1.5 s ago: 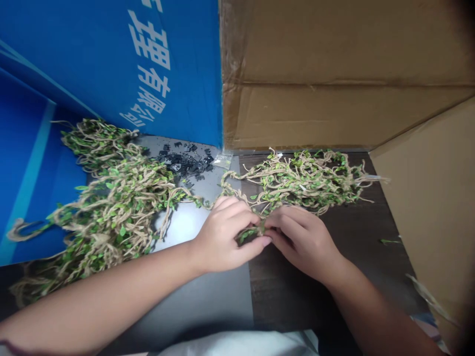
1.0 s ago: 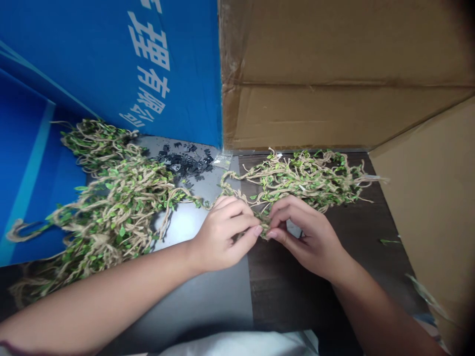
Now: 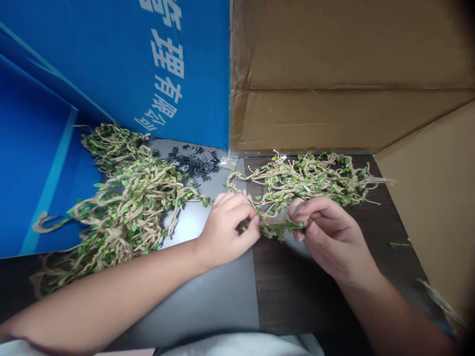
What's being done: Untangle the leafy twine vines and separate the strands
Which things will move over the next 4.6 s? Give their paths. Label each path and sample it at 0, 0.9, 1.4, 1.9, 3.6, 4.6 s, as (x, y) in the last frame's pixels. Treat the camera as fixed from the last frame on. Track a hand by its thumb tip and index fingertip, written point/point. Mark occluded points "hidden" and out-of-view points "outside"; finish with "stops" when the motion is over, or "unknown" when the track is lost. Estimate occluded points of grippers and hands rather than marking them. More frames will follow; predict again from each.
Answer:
leafy twine vine strand: (276, 227) (271, 233) (268, 225) (272, 231) (472, 229) (129, 150)
left hand: (255, 217)/(253, 226) (268, 239)/(264, 232) (264, 230)/(265, 226) (268, 232)/(265, 227) (190, 211)/(189, 153) (89, 181)/(57, 205)
right hand: (304, 226)/(299, 216) (273, 230)/(270, 224) (275, 232)/(269, 218) (274, 229)/(268, 219) unknown

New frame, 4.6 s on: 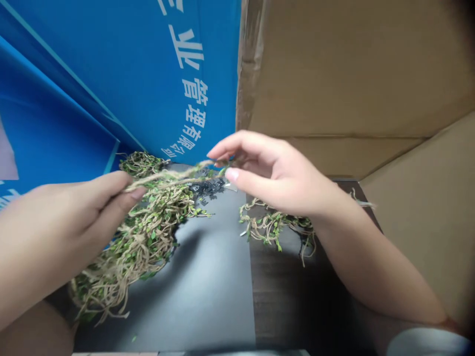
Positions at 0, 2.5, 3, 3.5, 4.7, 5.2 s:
leafy twine vine strand: (174, 178) hidden (243, 201) (284, 216) (270, 222) (270, 230)
right hand: (231, 173)/(216, 166) (284, 200)/(277, 190) (265, 234)/(235, 194) (337, 217)/(315, 195) (274, 223)/(266, 220) (276, 221)/(271, 228)

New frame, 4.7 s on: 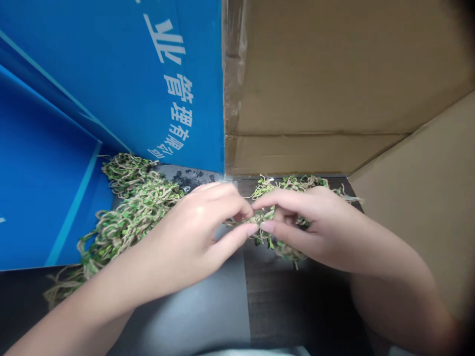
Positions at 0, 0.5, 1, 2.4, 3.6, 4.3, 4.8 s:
leafy twine vine strand: (260, 223) (260, 232) (258, 232) (277, 227) (253, 240) (248, 238) (254, 234)
left hand: (253, 225)/(248, 226) (252, 223)/(249, 230) (249, 226)/(245, 231) (275, 217)/(269, 223) (247, 240)/(245, 244) (239, 235)/(238, 240) (246, 235)/(246, 233)
right hand: (264, 224)/(256, 221) (266, 223)/(261, 230) (268, 225)/(273, 239) (288, 226)/(288, 230) (260, 240)/(259, 239) (258, 250)/(264, 253) (261, 236)/(254, 239)

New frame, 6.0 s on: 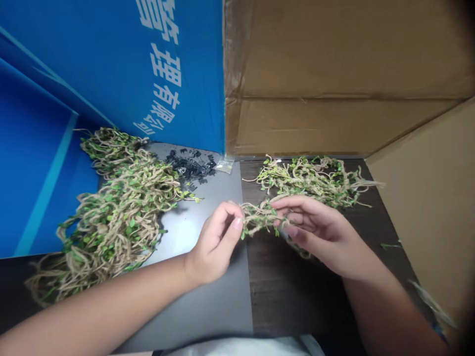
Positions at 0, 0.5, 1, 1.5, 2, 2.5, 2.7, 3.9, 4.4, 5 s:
leafy twine vine strand: (261, 217) (259, 215) (262, 215) (259, 221) (261, 220) (260, 221) (258, 223) (255, 220) (260, 226) (262, 231)
left hand: (239, 221)/(242, 225) (230, 213)/(233, 217) (231, 205)/(229, 204) (257, 238)/(253, 236) (256, 236)/(256, 233) (254, 232)/(254, 234) (252, 229)/(252, 233) (248, 225)/(249, 231) stops
right hand: (284, 227)/(270, 208) (285, 220)/(282, 226) (289, 217)/(296, 239) (265, 229)/(270, 253) (265, 229)/(272, 257) (265, 229)/(266, 241) (266, 232)/(257, 228) (264, 229)/(259, 230) (263, 236)/(263, 230) (272, 238)/(271, 243)

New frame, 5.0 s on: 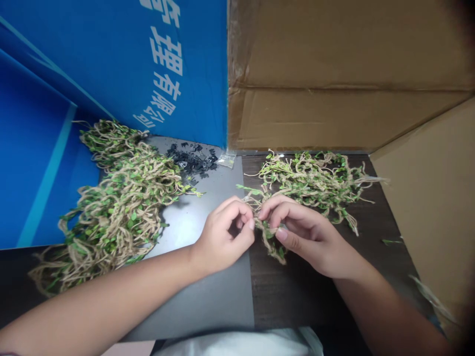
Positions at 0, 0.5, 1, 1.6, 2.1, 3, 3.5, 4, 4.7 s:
leafy twine vine strand: (264, 224) (261, 218) (266, 217) (268, 220) (256, 215) (263, 209) (257, 211) (266, 211) (260, 213)
left hand: (251, 221)/(250, 226) (249, 221)/(248, 226) (246, 217)/(246, 223) (243, 211)/(242, 219) (247, 217)/(244, 222) (233, 193)/(231, 194) (211, 172)/(191, 189) (248, 206)/(240, 199) (253, 228)/(254, 230)
right hand: (275, 231)/(274, 236) (263, 237)/(259, 222) (284, 222)/(285, 227) (319, 238)/(317, 260) (260, 233)/(257, 223) (292, 214)/(287, 213) (292, 217)/(303, 239) (281, 214)/(286, 233) (262, 225)/(268, 246)

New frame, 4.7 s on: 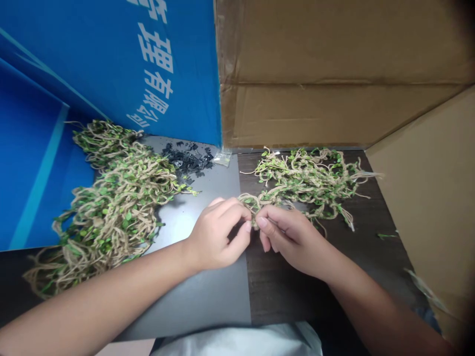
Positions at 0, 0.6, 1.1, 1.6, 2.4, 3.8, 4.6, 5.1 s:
left hand: (248, 226)/(248, 227) (247, 223)/(246, 228) (248, 223)/(246, 228) (245, 220)/(244, 227) (244, 220)/(243, 227) (244, 218)/(242, 223) (242, 219)/(241, 224) (240, 220)/(239, 226)
right hand: (256, 222)/(263, 243) (258, 225)/(255, 226) (259, 225)/(261, 234) (260, 223)/(257, 228) (259, 222)/(258, 229) (256, 227)/(266, 233) (261, 226)/(275, 235) (277, 209)/(269, 219)

